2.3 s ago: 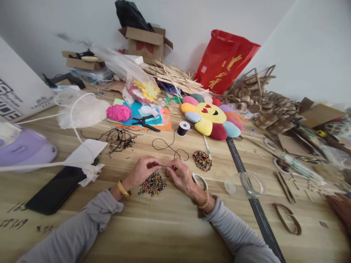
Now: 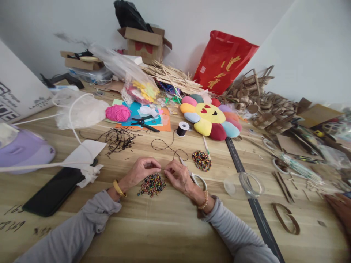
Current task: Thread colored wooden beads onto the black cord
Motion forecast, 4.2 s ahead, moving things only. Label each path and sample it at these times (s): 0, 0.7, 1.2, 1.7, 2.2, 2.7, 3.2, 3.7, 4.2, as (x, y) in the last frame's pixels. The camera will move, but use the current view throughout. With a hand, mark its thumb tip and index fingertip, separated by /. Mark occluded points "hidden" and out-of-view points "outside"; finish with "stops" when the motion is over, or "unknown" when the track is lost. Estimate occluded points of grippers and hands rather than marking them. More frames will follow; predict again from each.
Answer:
left hand: (161, 170)/(159, 170) (161, 171)/(160, 172) (162, 171)/(159, 172) (161, 170)/(160, 172) (162, 171)/(161, 174) (162, 170)/(160, 173) (161, 173)/(162, 175) (162, 175)/(162, 179) (161, 174)/(161, 179)

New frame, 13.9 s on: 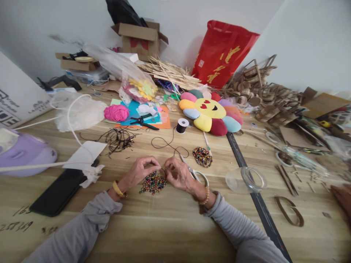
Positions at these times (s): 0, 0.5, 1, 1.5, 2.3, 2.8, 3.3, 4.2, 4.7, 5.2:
left hand: (160, 167)/(158, 169) (161, 169)/(160, 171) (160, 174)/(161, 176) (161, 173)/(159, 177) (160, 168)/(161, 168) stops

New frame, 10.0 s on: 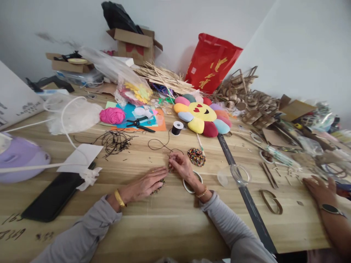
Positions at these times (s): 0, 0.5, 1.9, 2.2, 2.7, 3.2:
left hand: (163, 184)/(171, 175) (165, 187)/(174, 180) (159, 168)/(161, 169) (160, 169)/(161, 168) (162, 174)/(161, 172) (163, 172)/(161, 176)
right hand: (169, 160)/(169, 157) (169, 168)/(167, 170) (168, 169)/(167, 171) (169, 168)/(167, 170) (167, 171)/(164, 173) (165, 174)/(162, 172)

